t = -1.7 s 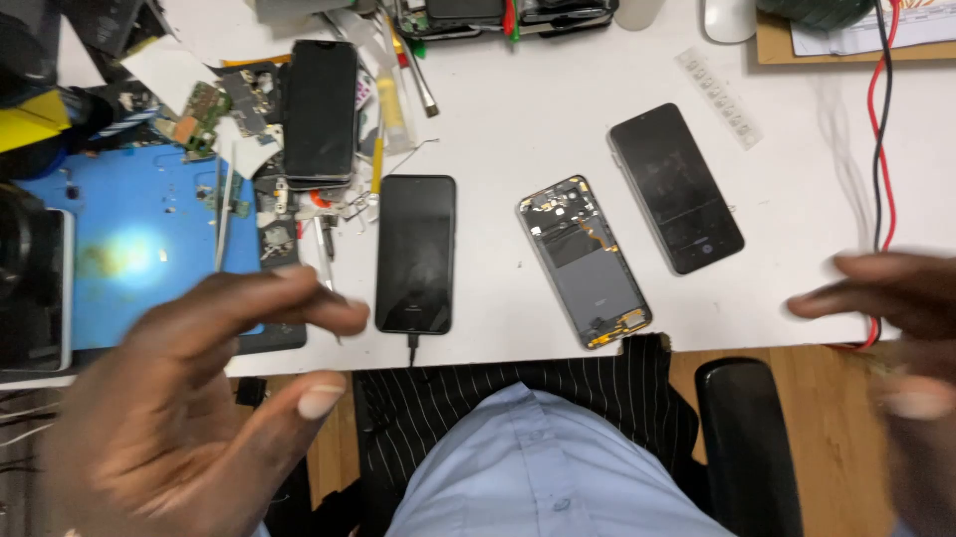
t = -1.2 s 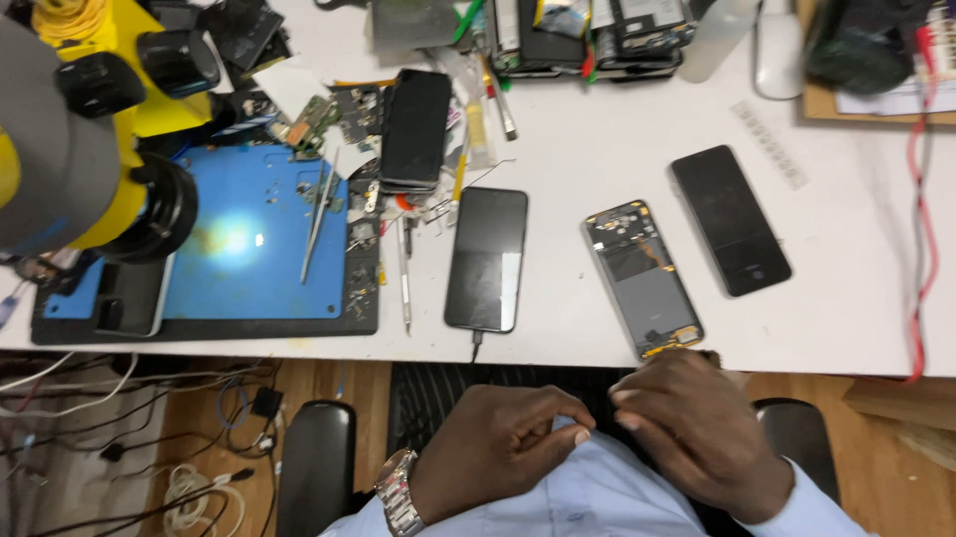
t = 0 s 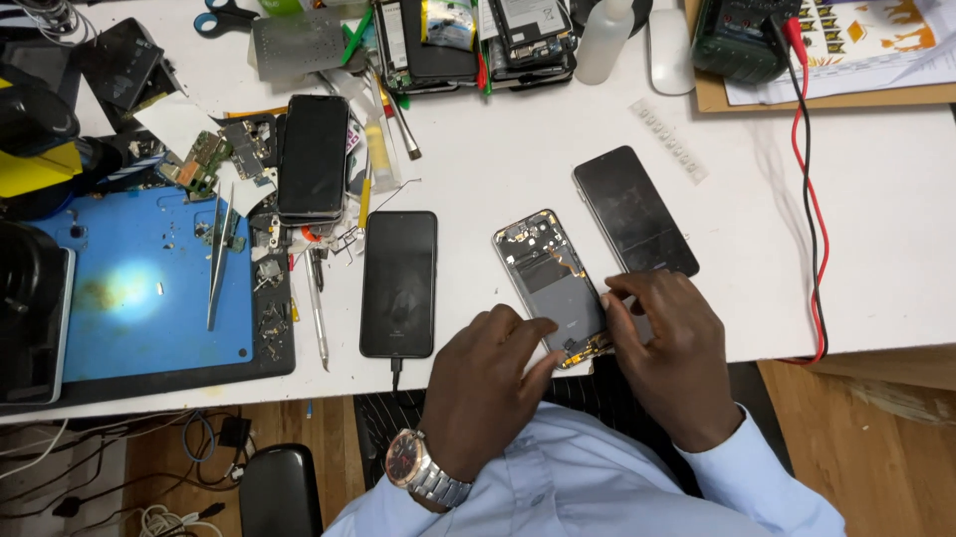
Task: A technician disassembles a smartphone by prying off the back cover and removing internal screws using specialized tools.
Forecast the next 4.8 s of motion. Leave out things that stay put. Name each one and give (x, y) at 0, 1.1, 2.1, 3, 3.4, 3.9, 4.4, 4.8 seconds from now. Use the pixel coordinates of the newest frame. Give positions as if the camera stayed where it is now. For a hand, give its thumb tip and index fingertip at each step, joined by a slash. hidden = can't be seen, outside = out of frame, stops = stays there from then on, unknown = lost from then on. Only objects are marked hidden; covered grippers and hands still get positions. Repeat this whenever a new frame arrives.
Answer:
opened phone chassis with exposed internals: (553, 286) (491, 279) outside (526, 5) stops
smartphone with silver back: (635, 215) (635, 215) (635, 215) (626, 225) (576, 257) (538, 264) (526, 281) (510, 287)
left hand: (560, 353)/(552, 327) (461, 367)/(482, 350) (533, 45)/(538, 37) (537, 299)/(541, 283) (541, 318)/(524, 260) (521, 281)/(526, 295) (442, 254)/(479, 229) (425, 271)/(470, 207)
right hand: (613, 296)/(613, 288) (586, 329)/(594, 290) (584, 325)/(577, 320) (618, 285)/(675, 233) (571, 315)/(620, 260) (524, 344)/(566, 276) (524, 364)/(547, 285) (458, 324)/(467, 287)

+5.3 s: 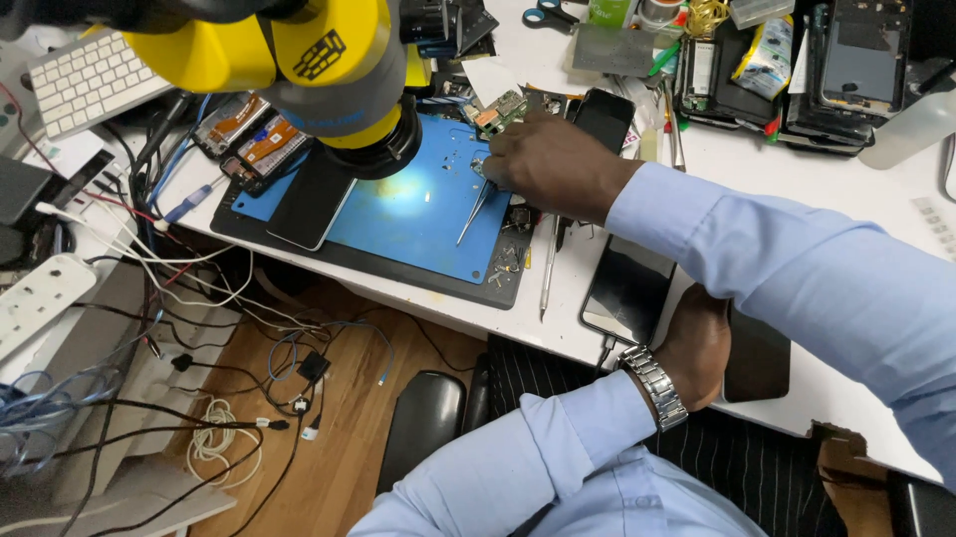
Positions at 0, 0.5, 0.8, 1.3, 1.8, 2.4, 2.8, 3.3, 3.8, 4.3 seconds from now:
black smartphone with charging cable: (629, 286) (629, 286) (629, 286) (629, 286) (629, 286) (638, 261) (648, 227) (624, 128) (596, 139) (596, 139)
smartphone with silver back: (757, 355) (749, 369) (773, 389) (763, 404) (774, 380) (759, 336) (759, 336) (759, 336) (789, 297) (775, 276)
white paper piece: (490, 81) (490, 81) (490, 81) (497, 99) (504, 107) stops
left hand: (745, 282)/(757, 281) (748, 301)/(755, 322) (767, 312)/(763, 322) (784, 323)/(765, 317) (794, 326)/(760, 301) (676, 300)/(637, 255) (675, 278)/(647, 216) (695, 186)/(665, 150) (808, 347)/(775, 239) (746, 251)/(767, 257)
right hand: (510, 174)/(511, 178) (514, 166)/(513, 179) (504, 168)/(505, 171) (515, 178)/(506, 179) (695, 181)/(711, 176) (922, 399)/(924, 405) (917, 400)/(918, 404) (924, 391)/(921, 390) (904, 353)/(905, 345) (822, 322)/(819, 299)

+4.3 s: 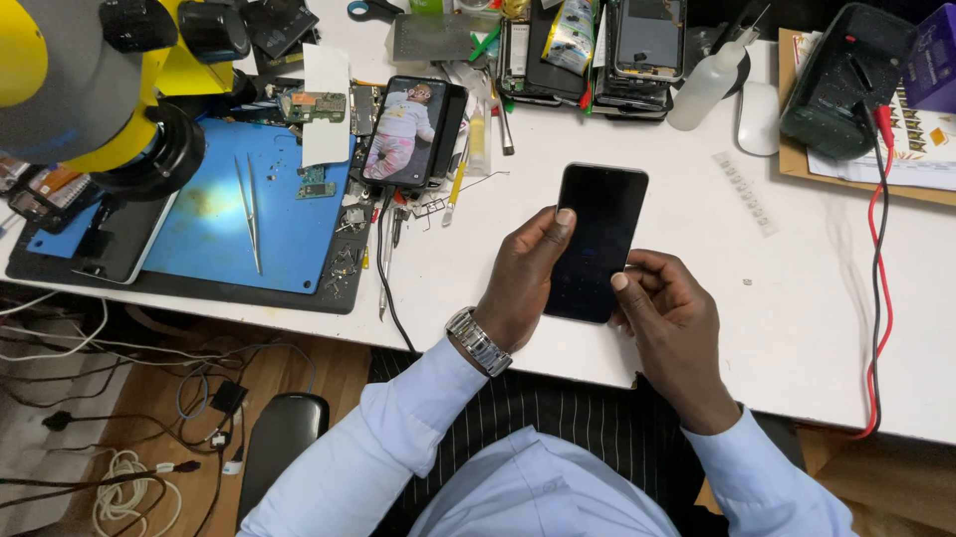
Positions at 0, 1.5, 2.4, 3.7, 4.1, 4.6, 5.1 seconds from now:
smartphone with silver back: (595, 243) (586, 236) (640, 202) (610, 252) (612, 250) (611, 238) (603, 218)
left hand: (561, 223)/(585, 226) (548, 208)/(605, 203) (629, 244)/(637, 178) (581, 225)/(642, 228) (577, 222)/(643, 215) (583, 207)/(633, 200) (585, 203)/(622, 183)
right hand: (623, 282)/(623, 260) (586, 318)/(581, 310) (631, 277)/(680, 204) (695, 196)/(674, 189) (682, 177)/(656, 182) (666, 152)/(657, 173) (674, 175)/(666, 158)

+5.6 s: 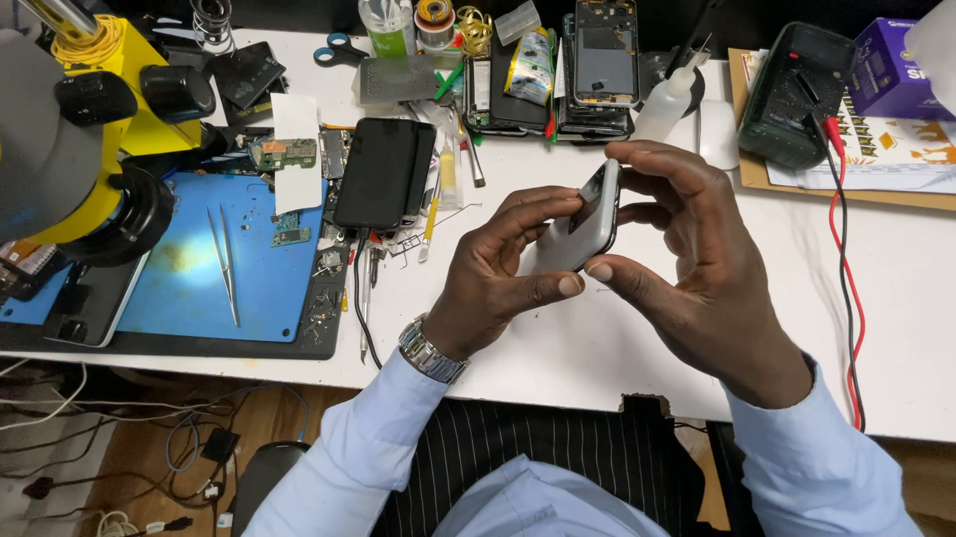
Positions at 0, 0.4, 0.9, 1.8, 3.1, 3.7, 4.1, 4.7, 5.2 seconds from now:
smartphone with silver back: (583, 224) (587, 226) (586, 270) (584, 307) (556, 299) (604, 308) (631, 302) (634, 294) (634, 294)
clear strip of small connectors: (713, 206) (713, 206) (713, 206) (713, 206) (713, 206) (713, 206) (715, 204) (788, 218) (788, 226)
left hand: (577, 282)/(573, 208) (570, 279)/(561, 198) (558, 237)/(572, 262) (470, 191)/(485, 180) (558, 257)/(540, 219) (610, 261)/(582, 237) (639, 253)/(612, 229) (612, 294)/(597, 262) (642, 322)/(602, 281)
right hand: (593, 267)/(636, 162) (612, 272)/(651, 159) (595, 273)/(632, 196) (584, 368)/(609, 277) (925, 346)/(897, 330) (724, 245)/(722, 245) (749, 236)/(754, 221) (797, 254)/(791, 246) (682, 315)/(679, 304)

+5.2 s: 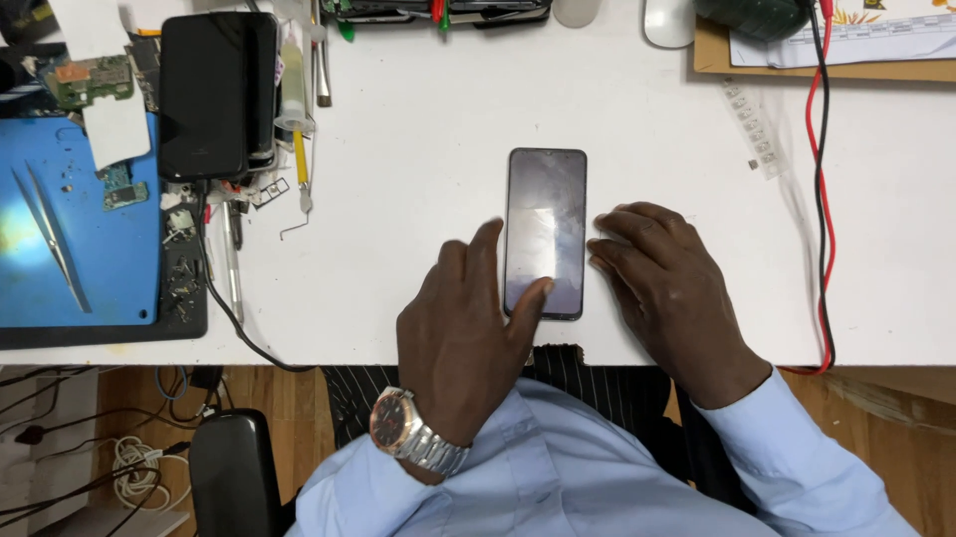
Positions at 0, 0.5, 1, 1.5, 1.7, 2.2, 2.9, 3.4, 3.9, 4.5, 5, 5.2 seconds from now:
smartphone with silver back: (545, 233) (555, 220) (584, 223) (610, 239) (607, 235) (607, 236) (602, 235) (609, 230) (596, 237) (624, 264) stops
left hand: (541, 276)/(497, 226) (599, 262)/(499, 170) (551, 259)/(586, 202) (548, 262)/(612, 224) (546, 259)/(610, 220) (545, 260)/(612, 219) (545, 259)/(612, 222) (553, 252)/(613, 220) (587, 250)/(583, 223) (570, 201)/(587, 193) (564, 217)/(581, 195) (558, 206)/(582, 189)
right hand: (597, 258)/(594, 244) (586, 370)/(590, 317) (651, 343)/(632, 348) (673, 220)/(693, 210) (657, 220)/(679, 220) (656, 213)/(667, 224) (646, 220)/(651, 230) (717, 190)/(735, 198) (692, 230)/(694, 220) (650, 266)/(666, 211) (649, 261)/(657, 208) (656, 258)/(664, 204)

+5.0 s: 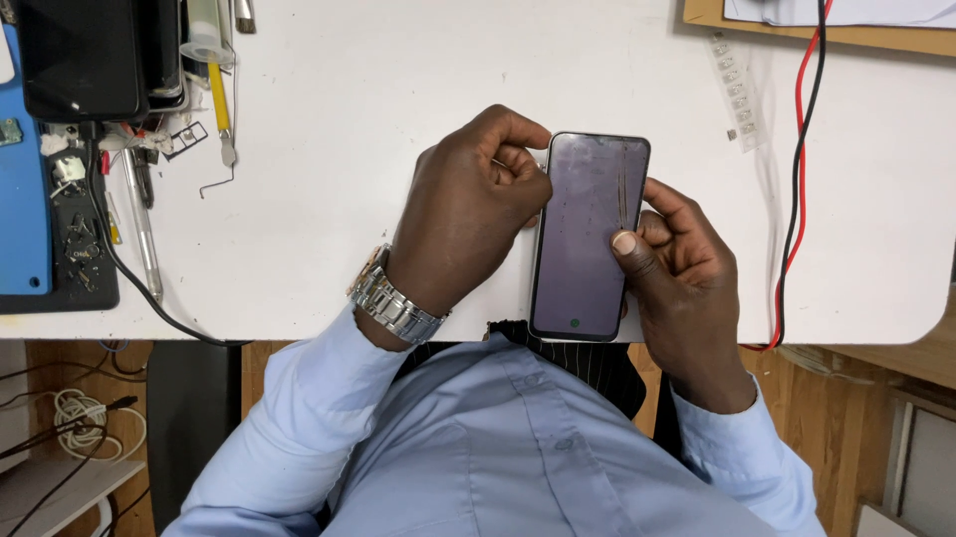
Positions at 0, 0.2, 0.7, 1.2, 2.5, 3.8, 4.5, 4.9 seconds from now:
smartphone with silver back: (589, 236) (590, 232) (594, 226) (590, 229) (567, 194) (558, 129) stops
SIM tray with green card: hidden (532, 159) (525, 151) (489, 38) hidden outside stops
left hand: (531, 183)/(551, 158) (525, 171)/(553, 151) (506, 144)/(535, 144) (458, 25)/(491, 38) (541, 19)/(538, 11) (518, 19)/(587, 73) (506, 9)/(617, 62) (507, 10)/(610, 59)
right hand: (620, 236)/(633, 175) (626, 232)/(640, 171) (630, 228)/(642, 168) (627, 227)/(638, 168) (600, 190)/(611, 133) (621, 171)/(619, 145) (613, 177)/(611, 142) (609, 176)/(609, 140)

